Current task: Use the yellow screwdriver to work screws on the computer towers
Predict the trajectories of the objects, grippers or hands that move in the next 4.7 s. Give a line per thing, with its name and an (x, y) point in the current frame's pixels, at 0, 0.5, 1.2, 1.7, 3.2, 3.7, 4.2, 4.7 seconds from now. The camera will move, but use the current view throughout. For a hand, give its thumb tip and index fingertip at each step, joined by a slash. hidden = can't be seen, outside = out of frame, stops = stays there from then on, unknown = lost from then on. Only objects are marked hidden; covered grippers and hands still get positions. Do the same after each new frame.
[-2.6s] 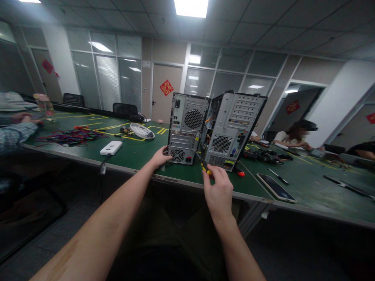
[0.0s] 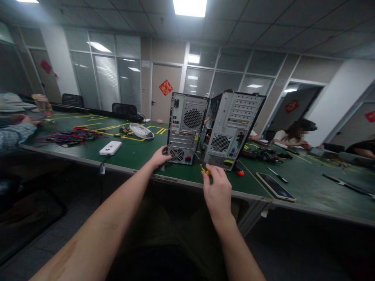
yellow and black screwdriver: (204, 167) (204, 167) (204, 168) (204, 167) (199, 160) (202, 164) stops

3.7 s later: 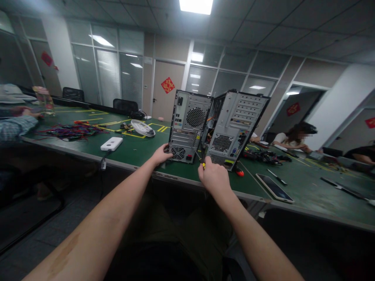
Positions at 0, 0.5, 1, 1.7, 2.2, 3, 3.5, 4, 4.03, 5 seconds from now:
yellow and black screwdriver: (203, 163) (201, 163) (202, 163) (200, 162) (202, 164) (213, 165) (222, 165) (227, 166) (227, 167) (224, 167)
left hand: (174, 155)/(172, 145) (174, 155)/(171, 144) (174, 155)/(172, 144) (173, 155)/(171, 144) (173, 155)/(171, 145) (140, 150)/(140, 146) (139, 149)/(142, 145) (136, 145)/(137, 140) (136, 145)/(137, 140) (136, 150)/(135, 151)
right hand: (202, 165)/(206, 164) (201, 167)/(202, 165) (202, 166)/(203, 163) (202, 167)/(202, 163) (202, 165)/(204, 165) (213, 167)/(214, 168) (222, 166)/(222, 167) stops

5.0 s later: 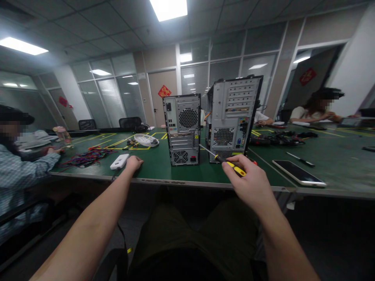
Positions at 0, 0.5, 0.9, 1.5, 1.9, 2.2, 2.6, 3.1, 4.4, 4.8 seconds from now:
yellow and black screwdriver: (226, 162) (207, 171) (189, 183) (188, 189) (186, 190) (184, 188) (184, 189) (183, 187) (176, 181) (176, 181)
left hand: (143, 163)/(142, 164) (167, 155)/(165, 157) (176, 159)/(174, 161) (177, 161)/(177, 162) (174, 156)/(177, 162) (174, 155)/(178, 163) (175, 156)/(179, 164) (176, 157)/(179, 164) (169, 155)/(170, 160) (169, 155)/(170, 160)
right hand: (225, 163)/(226, 163) (205, 171)/(207, 172) (190, 189)/(188, 182) (189, 202)/(184, 190) (186, 203)/(182, 195) (184, 204)/(179, 192) (184, 203)/(180, 191) (184, 201)/(180, 190) (174, 192)/(172, 182) (175, 191)/(172, 182)

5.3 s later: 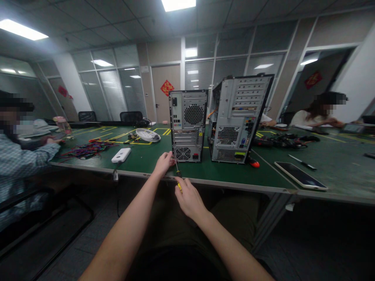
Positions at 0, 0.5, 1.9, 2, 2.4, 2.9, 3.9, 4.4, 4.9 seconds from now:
left hand: (172, 151)/(173, 156) (173, 151)/(173, 156) (179, 160)/(172, 158) (180, 160)/(173, 158) (178, 161)/(172, 158) stops

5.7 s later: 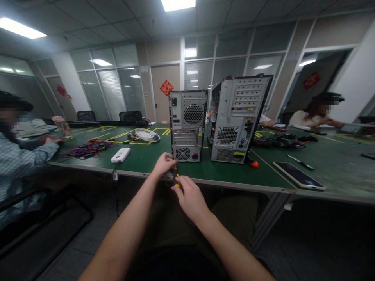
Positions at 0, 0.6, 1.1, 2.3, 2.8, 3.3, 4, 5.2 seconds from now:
left hand: (178, 162)/(172, 158) (173, 161)/(171, 157) (169, 152)/(171, 147) (169, 154)/(174, 152) (169, 155)/(174, 152) (171, 155)/(174, 153) (171, 154)/(174, 153) (178, 162)/(178, 156)

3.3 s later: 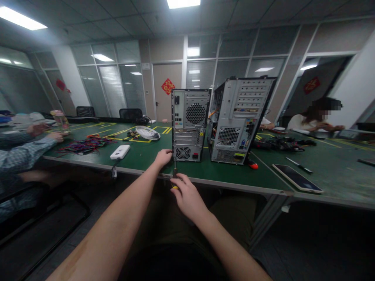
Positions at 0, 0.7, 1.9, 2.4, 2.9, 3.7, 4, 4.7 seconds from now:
yellow and black screwdriver: (175, 176) (176, 174) (179, 174) stops
left hand: (170, 153)/(174, 152) (171, 153)/(174, 152) (178, 161)/(177, 155) (179, 160)/(178, 155) (179, 160)/(178, 156) (177, 160)/(178, 155) (171, 156)/(175, 153) (169, 155)/(174, 153)
right hand: (174, 188)/(169, 180) (176, 186)/(170, 179) (178, 182)/(174, 175) (178, 183)/(174, 175) (180, 181)/(178, 174) (180, 182)/(178, 178) stops

